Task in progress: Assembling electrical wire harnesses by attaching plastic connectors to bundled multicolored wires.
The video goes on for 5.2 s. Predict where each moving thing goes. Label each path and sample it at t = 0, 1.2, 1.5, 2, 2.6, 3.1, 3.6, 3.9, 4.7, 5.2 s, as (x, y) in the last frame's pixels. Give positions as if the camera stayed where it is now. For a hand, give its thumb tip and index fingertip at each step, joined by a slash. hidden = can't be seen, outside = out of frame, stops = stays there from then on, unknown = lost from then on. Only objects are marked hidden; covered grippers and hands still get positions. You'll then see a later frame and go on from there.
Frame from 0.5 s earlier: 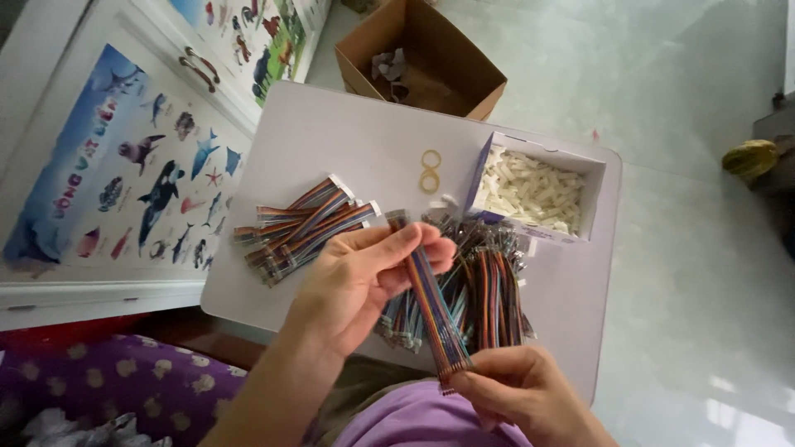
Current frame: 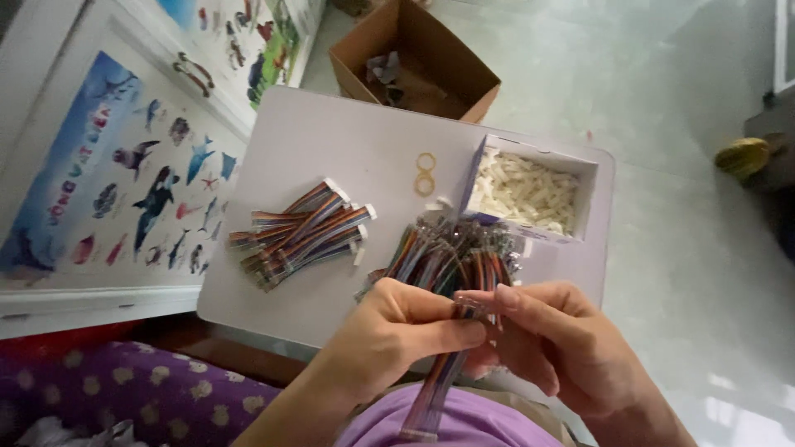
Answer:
multicolored ribbon cable: (443, 370) (437, 363) (440, 369) (432, 367) (406, 350) (403, 372) (392, 381) (389, 385) (390, 379) (390, 376)
white plastic connector: hidden hidden hidden hidden (483, 314) (474, 339) (467, 333) (470, 355) stops
left hand: (474, 325)/(490, 333) (470, 324)/(482, 336) (470, 327)/(482, 337) (466, 320)/(480, 330) (438, 305)/(449, 316) (443, 345)/(450, 354) (436, 342)/(446, 350) (443, 365)/(444, 378) (453, 361)/(453, 374) (451, 356)/(451, 367)
right hand: (515, 285)/(463, 299) (493, 291)/(462, 305) (484, 295)/(454, 304) (479, 292)/(450, 306) (494, 320)/(474, 260) (491, 358)/(451, 306) (468, 338)/(449, 317) (480, 356)/(449, 346) (485, 342)/(456, 334) (479, 346)/(458, 336)

